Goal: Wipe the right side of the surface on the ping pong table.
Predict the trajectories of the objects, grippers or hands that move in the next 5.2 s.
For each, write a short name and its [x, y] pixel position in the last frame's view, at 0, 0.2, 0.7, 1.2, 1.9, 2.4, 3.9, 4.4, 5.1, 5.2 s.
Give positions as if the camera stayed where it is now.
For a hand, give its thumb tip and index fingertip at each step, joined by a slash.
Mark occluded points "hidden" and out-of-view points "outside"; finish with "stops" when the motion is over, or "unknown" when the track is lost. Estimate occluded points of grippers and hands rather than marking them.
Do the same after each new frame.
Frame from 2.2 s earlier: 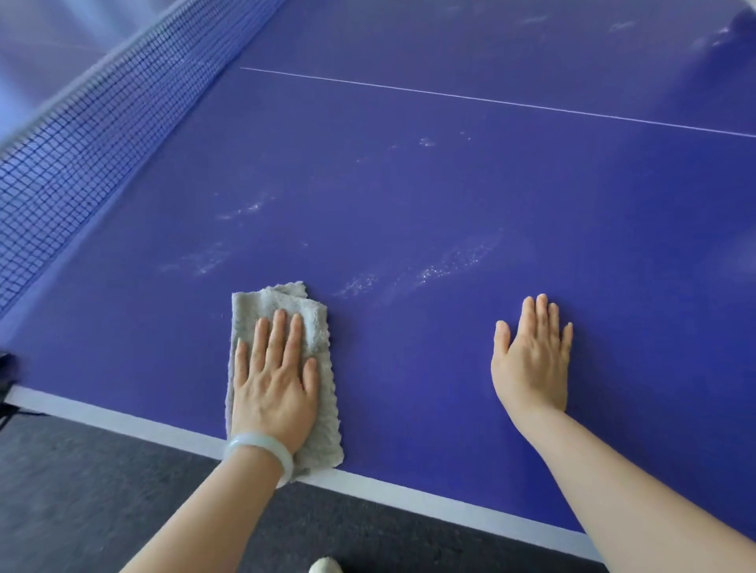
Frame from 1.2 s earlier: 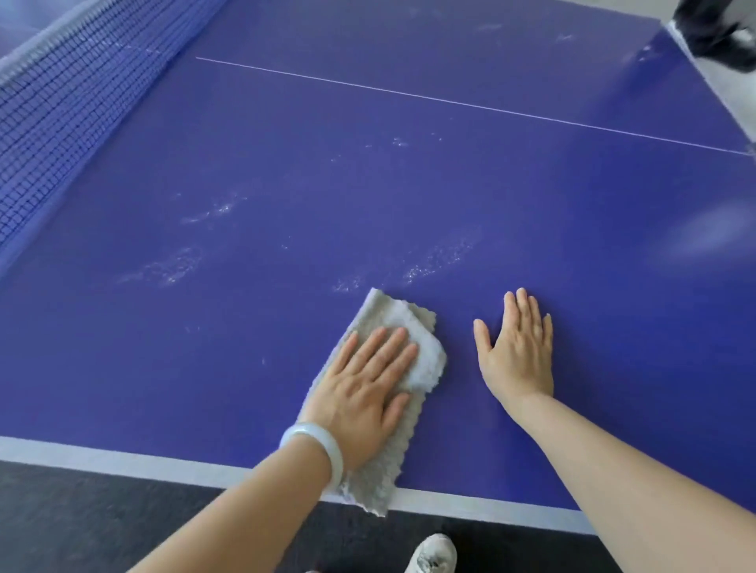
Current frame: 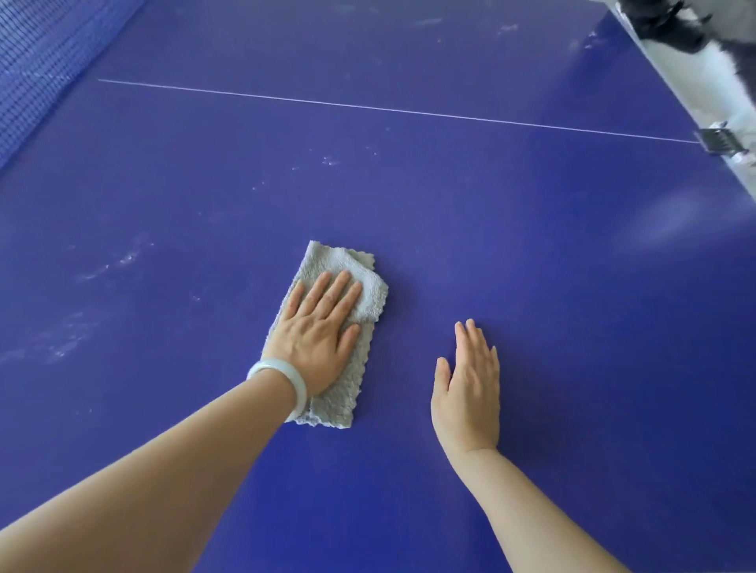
gray cleaning cloth: [327, 333] [329, 333] [395, 356] [325, 289] [413, 316] [364, 233] [332, 244] [334, 242] [329, 206] [292, 173]
left hand: [351, 319]/[353, 278] [355, 321]/[355, 281] [426, 357]/[425, 310] [347, 270]/[327, 234] [446, 310]/[445, 273] [388, 223]/[387, 191] [355, 236]/[356, 205] [360, 233]/[357, 198] [350, 197]/[356, 168] [310, 164]/[311, 138]
right hand: [446, 359]/[463, 326] [474, 317]/[493, 286] [483, 263]/[510, 245] [476, 263]/[513, 246] [480, 263]/[510, 246] [500, 241]/[514, 234] [484, 193]/[509, 180] [394, 182]/[418, 161] [393, 184]/[417, 166] [392, 183]/[417, 167]

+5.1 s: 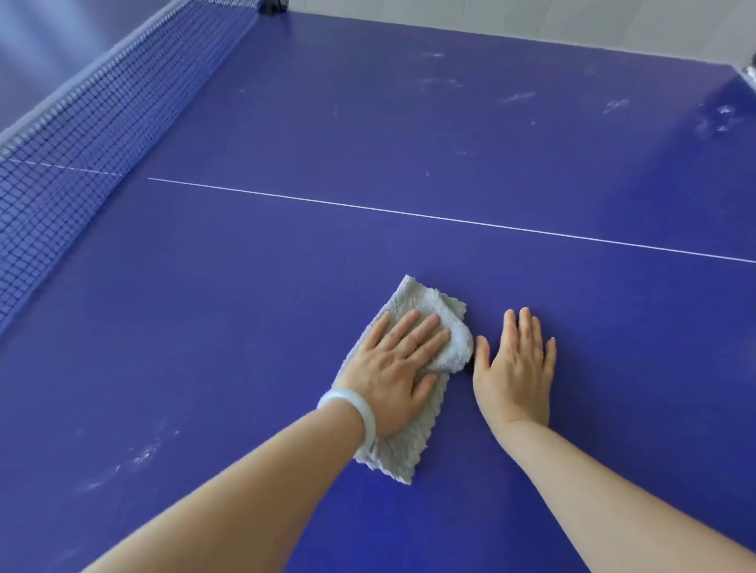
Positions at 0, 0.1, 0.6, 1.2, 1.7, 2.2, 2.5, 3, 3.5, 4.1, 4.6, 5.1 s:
gray cleaning cloth: [402, 375] [356, 314] [404, 342] [384, 316] [385, 270] [419, 393] [373, 356] [353, 369] [495, 519] [451, 484] [465, 498] outside
left hand: [432, 368]/[440, 322] [380, 306]/[382, 268] [429, 333]/[436, 295] [414, 304]/[415, 263] [409, 256]/[407, 226] [446, 386]/[455, 340] [402, 340]/[390, 295] [377, 346]/[367, 301] [469, 444]/[474, 391] outside/[246, 438] outside/[248, 435] outside/[203, 447]
right hand: [485, 340]/[517, 313] [484, 339]/[516, 313] [485, 340]/[519, 310] [511, 289]/[548, 273] [507, 290]/[545, 273] [506, 291]/[545, 276] [506, 290]/[545, 275] [504, 290]/[546, 274] [494, 407]/[498, 365] [397, 457]/[404, 395] [412, 473]/[414, 413] outside/[292, 492]

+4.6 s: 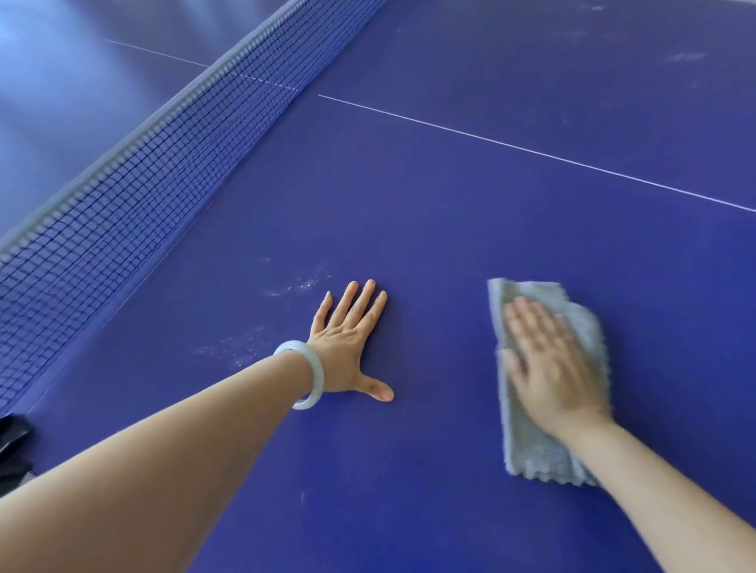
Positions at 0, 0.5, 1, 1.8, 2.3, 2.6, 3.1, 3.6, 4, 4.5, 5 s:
gray cleaning cloth: [552, 380] [417, 418] [424, 346] [391, 360] [298, 336] [409, 349] [352, 372] [312, 357] [218, 411] [95, 438] [286, 446]
left hand: [394, 396]/[383, 289] [367, 383]/[359, 279] [232, 412]/[220, 290] [233, 410]/[223, 291] [231, 412]/[219, 291] [233, 411]/[224, 290] [139, 446]/[155, 317] [134, 449]/[158, 320] [77, 422]/[138, 321] [114, 345]/[136, 297] [179, 398]/[149, 320]
right hand: [510, 349]/[517, 311] [392, 375]/[413, 333] [401, 307]/[418, 275] [369, 324]/[369, 289] [271, 307]/[266, 271] [382, 304]/[412, 277] [333, 329]/[338, 288] [288, 320]/[314, 285] [183, 379]/[209, 333] [50, 401]/[103, 358] [264, 395]/[307, 359]

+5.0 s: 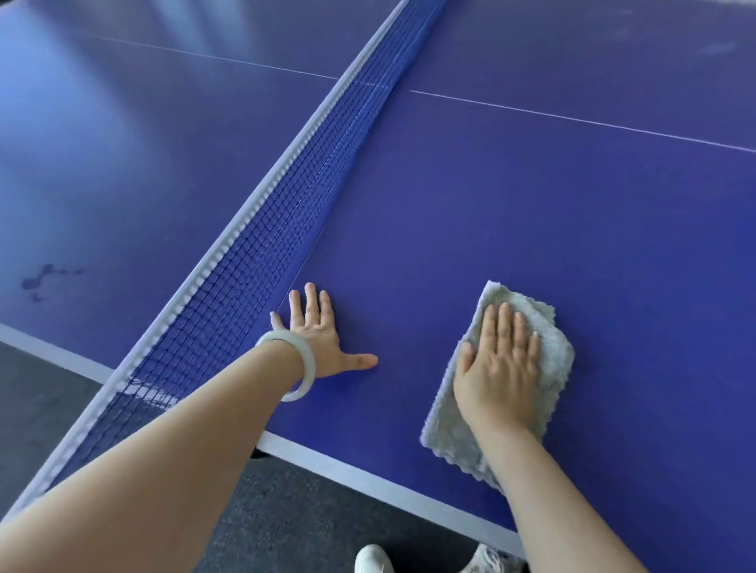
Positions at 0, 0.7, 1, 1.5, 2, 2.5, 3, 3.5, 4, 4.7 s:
gray cleaning cloth: [499, 382] [470, 418] [639, 402] [601, 360] [573, 272] [539, 238] [512, 212] [532, 211] [543, 161] [452, 166]
left hand: [374, 355]/[322, 290] [408, 302]/[390, 264] [388, 275]/[368, 242] [401, 240]/[380, 212] [402, 239]/[380, 211] [402, 240]/[381, 211] [403, 235]/[382, 206] [406, 227]/[384, 209] [414, 186]/[397, 165] [416, 186]/[399, 166]
right hand: [469, 339]/[497, 305] [429, 387]/[444, 341] [605, 360]/[623, 323] [590, 312]/[635, 293] [552, 235]/[583, 214] [517, 208]/[532, 182] [488, 184]/[503, 160] [504, 185]/[517, 160] [522, 136]/[539, 120] [424, 148]/[418, 126]

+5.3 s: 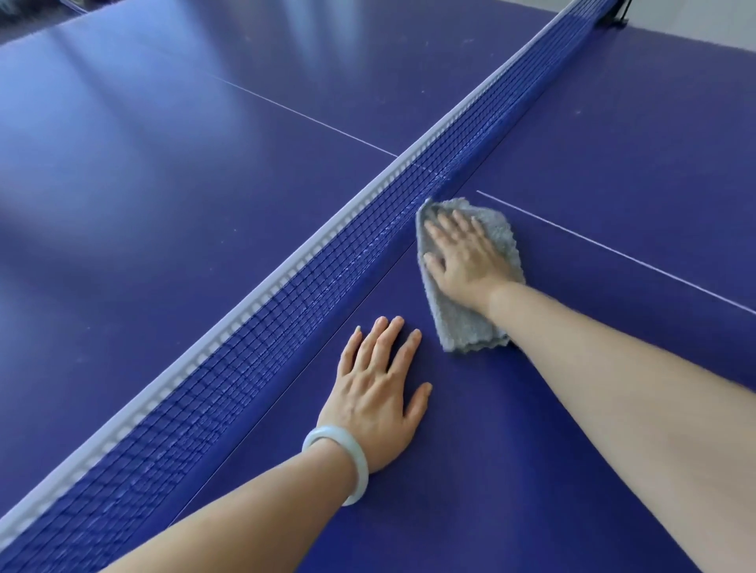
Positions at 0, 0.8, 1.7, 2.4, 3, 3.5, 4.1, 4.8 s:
gray cleaning cloth: [470, 274] [596, 458] outside outside outside outside outside outside
left hand: [426, 382]/[415, 326] [427, 383]/[416, 329] [300, 535]/[302, 450] outside/[182, 519] outside outside outside [489, 485]/[494, 422]
right hand: [426, 251]/[431, 217] [544, 407]/[552, 350] outside/[348, 505] outside/[195, 505] outside outside outside outside

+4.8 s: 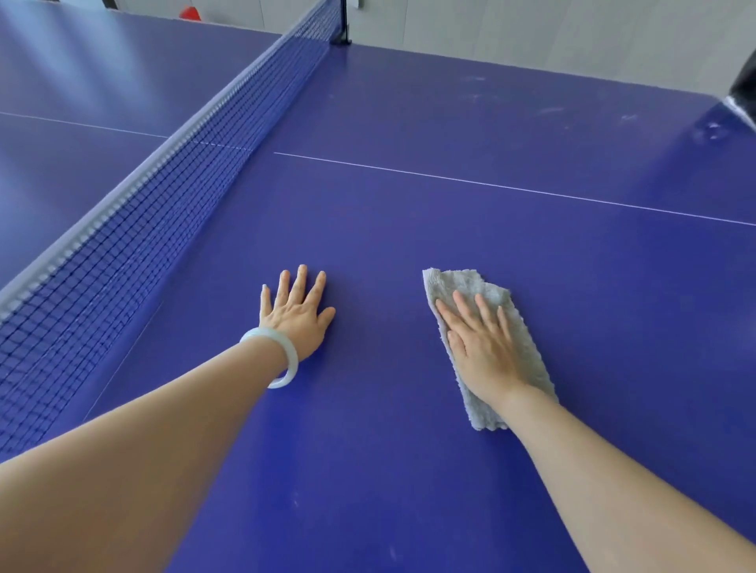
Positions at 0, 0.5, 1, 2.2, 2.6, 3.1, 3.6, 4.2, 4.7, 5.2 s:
gray cleaning cloth: [486, 347] [401, 295] [346, 205] [507, 341] [647, 315] [755, 295] [639, 254] [610, 246] [703, 327] outside
left hand: [325, 304]/[318, 271] [317, 257]/[304, 235] [319, 257]/[305, 232] [488, 340]/[484, 286] [485, 316]/[475, 278] [634, 313]/[593, 262] [641, 315]/[608, 260] [638, 319]/[603, 263] [629, 314]/[589, 263] [743, 352]/[717, 293]
right hand: [455, 328]/[444, 295] [363, 290]/[344, 261] [319, 191]/[314, 172] [484, 311]/[479, 286] [624, 292]/[624, 266] [718, 271]/[709, 273] [614, 237]/[606, 216] [591, 229]/[577, 212] [676, 307]/[674, 278] outside

